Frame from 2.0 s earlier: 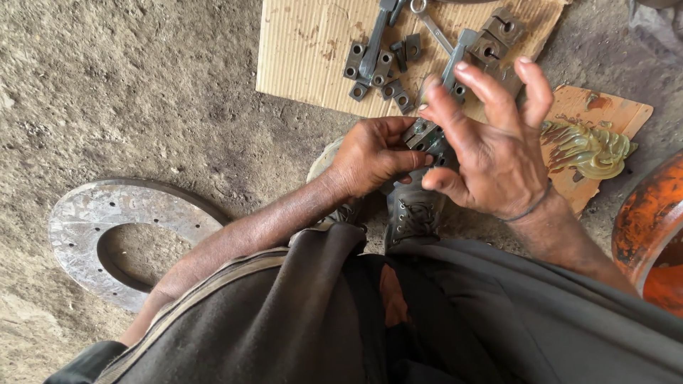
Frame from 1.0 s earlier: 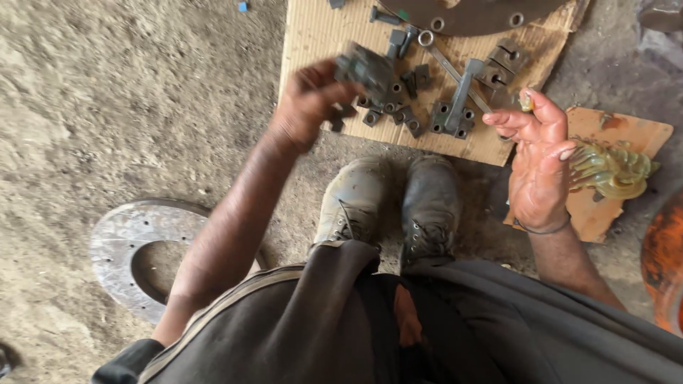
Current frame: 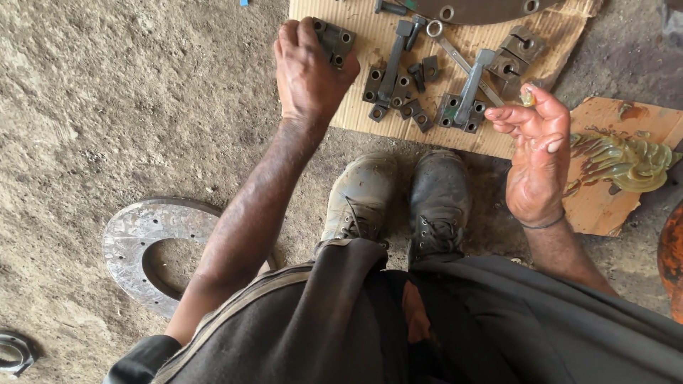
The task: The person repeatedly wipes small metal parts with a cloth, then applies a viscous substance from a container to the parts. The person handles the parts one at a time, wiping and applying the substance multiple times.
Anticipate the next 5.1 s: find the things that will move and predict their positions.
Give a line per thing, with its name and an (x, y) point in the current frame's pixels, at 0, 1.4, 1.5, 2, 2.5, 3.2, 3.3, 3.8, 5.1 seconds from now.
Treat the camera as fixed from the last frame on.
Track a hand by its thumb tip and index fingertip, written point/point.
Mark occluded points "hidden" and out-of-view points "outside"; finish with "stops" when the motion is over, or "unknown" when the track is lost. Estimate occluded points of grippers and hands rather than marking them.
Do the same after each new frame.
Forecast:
slotted metal block: (507, 67) (507, 67) (507, 67) (510, 65) (499, 94) (423, 136) (420, 137) (422, 140) (431, 127)
left hand: (347, 52)/(302, 18) (411, 156)/(414, 142) (410, 156)/(414, 143) (407, 157)/(412, 145) (415, 137)/(422, 130) (408, 113)/(435, 110) (406, 114)/(430, 112) (405, 126)/(428, 117) (413, 109)/(418, 110)
right hand: (554, 142)/(528, 92) (501, 70)/(544, 24) (500, 72)/(549, 26) (500, 73)/(550, 33) (491, 115)/(559, 75) (443, 155)/(438, 122) (444, 154)/(436, 127) (529, 163)/(530, 143) (477, 186)/(489, 130)

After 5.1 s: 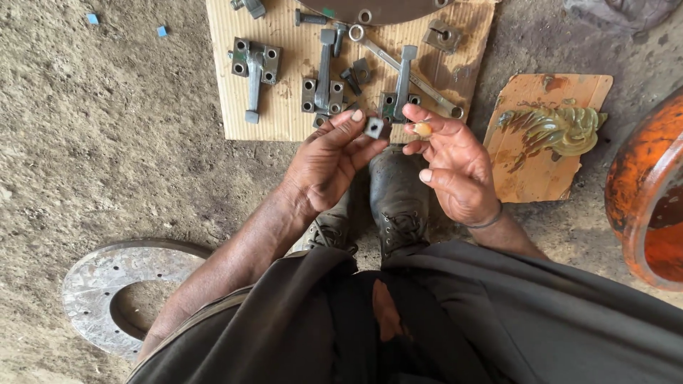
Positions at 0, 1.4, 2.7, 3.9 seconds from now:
slotted metal block: (377, 128) (375, 139) (411, 93) (410, 90)
slotted metal block: (442, 36) (442, 36) (463, 81) (397, 152)
left hand: (355, 113)/(362, 114) (358, 127)/(373, 140) (415, 108)/(426, 71) (394, 150)/(396, 129)
right hand: (426, 176)/(424, 123) (403, 140)/(390, 131) (465, 91)/(491, 48) (544, 146)/(539, 127)

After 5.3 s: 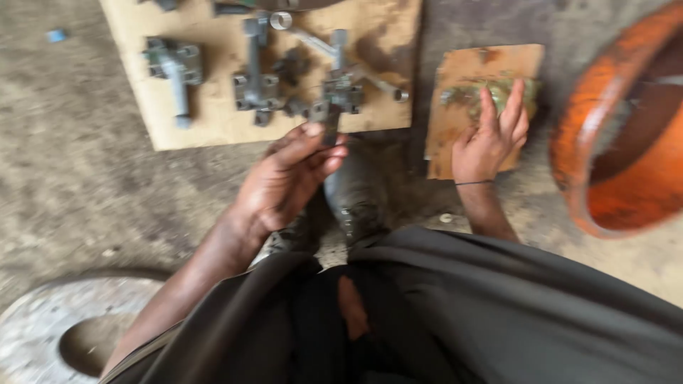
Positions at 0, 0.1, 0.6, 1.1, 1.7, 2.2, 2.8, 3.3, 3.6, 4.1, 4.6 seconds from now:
slotted metal block: (326, 121) (331, 125) (351, 132) (350, 137) (347, 141) (339, 126) (350, 150) (355, 154) (353, 155) (350, 160) (352, 167)
left hand: (313, 134)/(322, 131) (315, 135)/(328, 134) (329, 138)/(349, 143) (326, 137)/(353, 144) (332, 137)/(350, 155) (326, 132)/(346, 143) (346, 174)/(344, 133) (351, 175)/(350, 136) (350, 175)/(352, 142) (350, 183)/(354, 148) (351, 189)/(353, 155)
right hand: (475, 125)/(475, 90) (492, 130)/(494, 92) (472, 131)/(466, 105) (388, 155)/(355, 133) (368, 145)/(363, 135) (370, 137)/(356, 138) (490, 118)/(480, 98) (385, 168)/(364, 151) (391, 162)/(366, 146) (373, 164)/(366, 156) (373, 187)/(375, 167)

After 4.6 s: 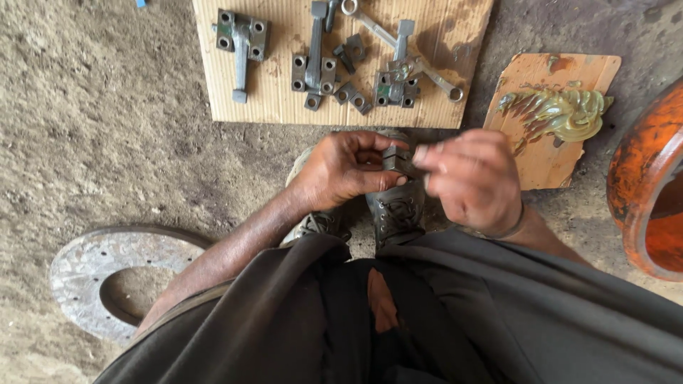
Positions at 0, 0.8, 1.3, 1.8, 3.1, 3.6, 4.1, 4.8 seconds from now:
slotted metal block: (399, 161) (401, 155) (409, 145) (451, 133) (413, 134) (420, 122) (423, 128) (429, 119)
left hand: (394, 183)/(400, 149) (255, 52)/(246, 35) unknown
right hand: (420, 183)/(427, 163) (406, 171)/(407, 128) (414, 161)/(411, 122) (460, 146)/(439, 100) (413, 151)/(412, 115) (422, 145)/(430, 105) (438, 142)/(426, 112) (442, 132)/(436, 87)

